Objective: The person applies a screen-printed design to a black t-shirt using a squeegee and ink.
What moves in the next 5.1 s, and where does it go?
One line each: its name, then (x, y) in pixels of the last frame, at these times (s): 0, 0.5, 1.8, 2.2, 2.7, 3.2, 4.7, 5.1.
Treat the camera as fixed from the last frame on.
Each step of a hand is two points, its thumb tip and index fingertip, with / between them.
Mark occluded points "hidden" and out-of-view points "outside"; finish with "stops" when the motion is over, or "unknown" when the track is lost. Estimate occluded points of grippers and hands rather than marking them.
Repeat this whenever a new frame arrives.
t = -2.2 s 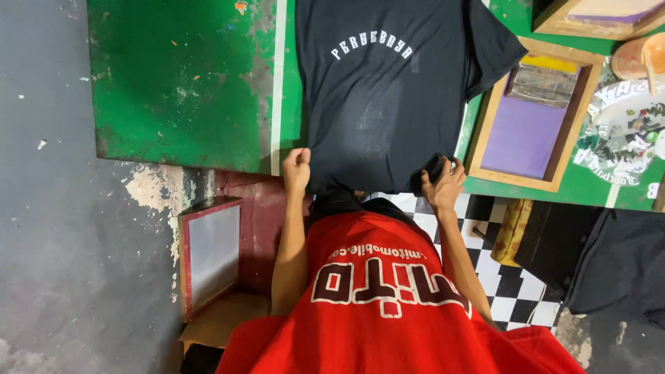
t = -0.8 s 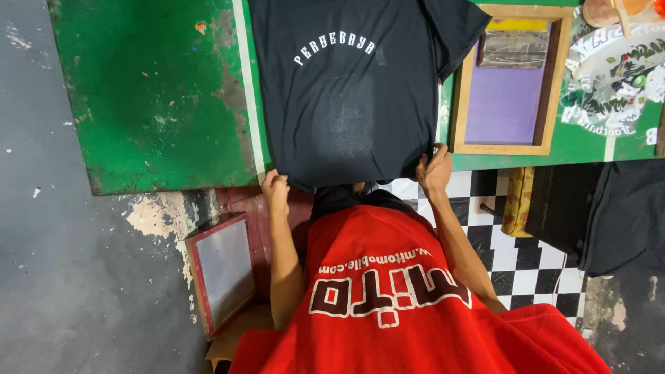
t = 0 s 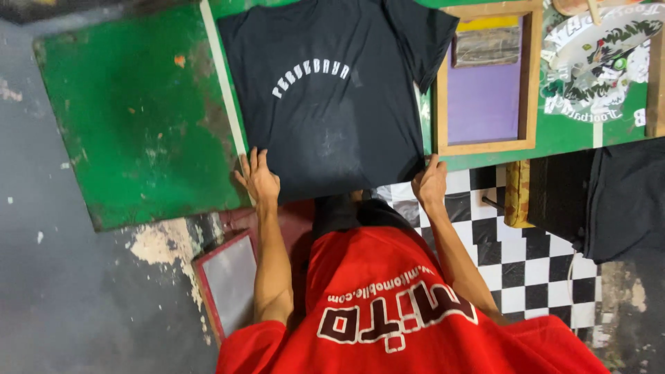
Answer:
black t-shirt with white lettering: (328, 99) (360, 87) (365, 92) (331, 96) (308, 101) (308, 119) (305, 154) (305, 154)
wooden screen frame with purple mesh: (486, 78) (486, 78) (486, 78) (486, 78) (486, 78) (486, 78) (465, 111) (431, 111)
squeegee with yellow blade: (486, 43) (486, 43) (486, 43) (486, 43) (486, 43) (486, 43) (486, 43) (450, 81)
left hand: (270, 173)/(264, 151) (367, 22)/(368, 4) outside (306, 78)/(292, 56) (287, 84)/(269, 59) (263, 194)/(256, 196) (366, 189)/(363, 178) (405, 170)/(406, 161)
right hand: (421, 171)/(427, 156) (413, 171)/(422, 171) (429, 181)/(438, 175) (352, 135)/(369, 110) (346, 123)/(369, 96) (388, 181)/(396, 185) (413, 184)/(424, 175) (483, 167)/(494, 156)

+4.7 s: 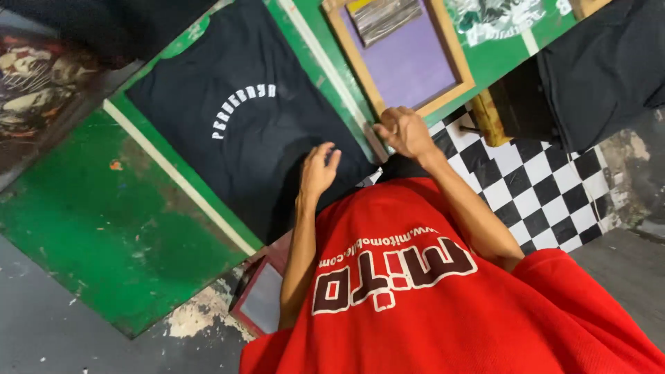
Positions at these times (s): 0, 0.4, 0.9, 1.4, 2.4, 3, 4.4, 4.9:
wooden screen frame with purple mesh: (400, 44) (367, 59) (365, 82) (359, 82) (270, 119) (270, 121) (271, 127) (267, 122)
squeegee with yellow blade: (384, 15) (373, 20) (370, 48) (361, 48) (250, 95) (249, 96) (249, 93) (293, 174)
left hand: (338, 153)/(331, 144) (367, 121)/(365, 112) (365, 117)/(355, 111) (348, 122)/(336, 123) (246, 162)/(237, 164) (246, 159)/(236, 162) (256, 110)/(244, 80) (299, 184)/(289, 159)
right hand: (377, 129)/(385, 118) (435, 88)/(441, 74) (430, 86)/(438, 59) (426, 91)/(431, 66) (314, 128)/(317, 103) (311, 128)/(315, 104) (309, 123)/(312, 101) (307, 124)/(311, 101)

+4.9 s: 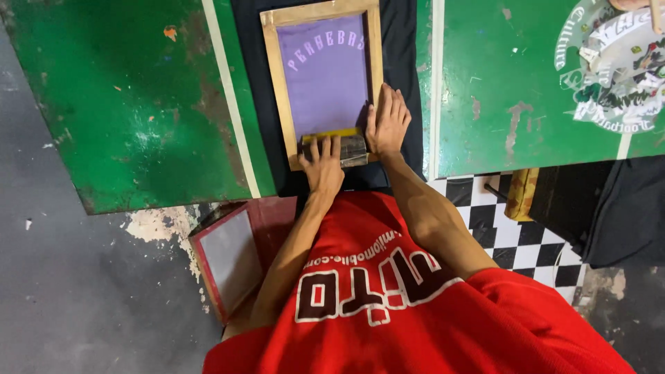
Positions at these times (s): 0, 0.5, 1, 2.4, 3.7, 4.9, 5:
squeegee with yellow blade: (335, 149) (320, 52) (324, 94) (331, 153) (329, 147) (330, 157) (328, 147)
left hand: (334, 161)/(336, 131) (328, 87)/(323, 43) (327, 117)/(326, 83) (327, 171)/(332, 140) (327, 165)/(330, 135) (327, 171)/(330, 142) (329, 165)/(331, 135)

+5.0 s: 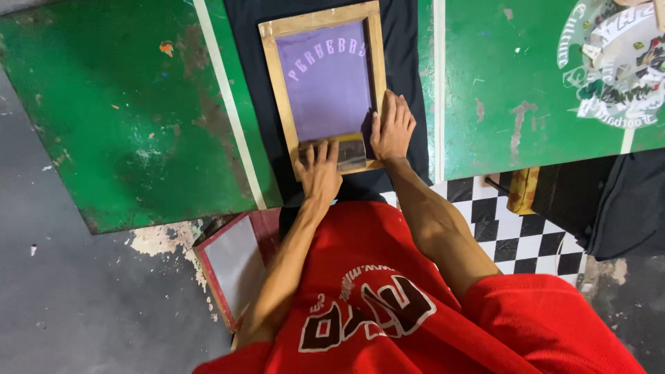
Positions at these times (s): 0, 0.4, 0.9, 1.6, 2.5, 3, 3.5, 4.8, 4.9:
wooden screen frame with purple mesh: (325, 89) (326, 92) (323, 91) (327, 89) (325, 96) (319, 81) (317, 74) (311, 70) (312, 69)
squeegee with yellow blade: (332, 154) (328, 51) (318, 50) (318, 50) (318, 50) (318, 50) (318, 50) (320, 119) (322, 138)
left hand: (334, 168)/(334, 137) (321, 76)/(329, 34) (330, 158)/(322, 137) (318, 172)/(322, 157) (308, 168)/(309, 152) (310, 169)/(311, 155) (317, 107)/(316, 75) (323, 139)/(327, 106) (326, 159)/(329, 128)
right hand: (376, 112)/(391, 90) (377, 113)/(391, 90) (372, 110)/(386, 87) (368, 181)/(377, 152) (374, 163)/(384, 141) (363, 163)/(371, 144) (359, 96)/(373, 72) (368, 93)/(369, 71) (368, 93)/(369, 71)

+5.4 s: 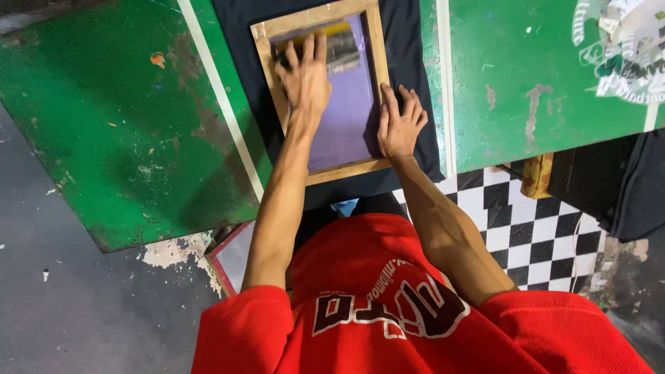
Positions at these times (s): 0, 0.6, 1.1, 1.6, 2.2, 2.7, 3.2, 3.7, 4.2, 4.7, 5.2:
squeegee with yellow blade: (320, 50) (334, 143) (324, 78) (330, 93) (329, 87) (325, 71) (332, 138) (323, 57) (334, 168) (324, 55) (323, 64)
left hand: (317, 83)/(319, 34) (335, 156)/(335, 121) (332, 109)/(327, 60) (331, 118)/(332, 77) (333, 116)/(329, 70) (322, 94)/(325, 55) (333, 159)/(333, 120) (319, 79)/(324, 39) (336, 188)/(338, 151) (313, 82)/(324, 37) (343, 166)/(328, 141)

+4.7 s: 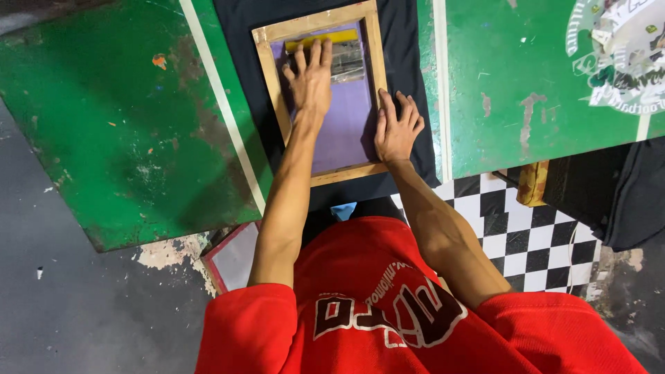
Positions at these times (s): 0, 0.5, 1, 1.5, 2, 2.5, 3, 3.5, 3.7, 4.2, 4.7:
wooden screen frame with purple mesh: (321, 93) (322, 92) (327, 96) (337, 117) (334, 125) (332, 116) (329, 92) (337, 96) (328, 99) (327, 94) (327, 92)
squeegee with yellow blade: (325, 57) (325, 65) (325, 65) (325, 65) (325, 65) (325, 65) (325, 65) (337, 63) (327, 62) (327, 55) (342, 160)
left hand: (315, 84)/(326, 40) (344, 166)/(329, 142) (328, 181)/(327, 167) (333, 196)/(330, 178) (329, 202)/(329, 185) (326, 198)/(328, 183) (329, 176)/(328, 163) (323, 87)/(340, 42) (316, 84)/(331, 42) (322, 76)/(327, 39) (339, 171)/(345, 139)
right hand: (382, 112)/(383, 91) (380, 110)/(379, 90) (372, 187)/(376, 155) (391, 186)/(398, 165) (389, 192)/(396, 170) (387, 189)/(392, 169) (382, 174)/(384, 152) (380, 104)/(393, 87) (386, 100)/(388, 82) stops

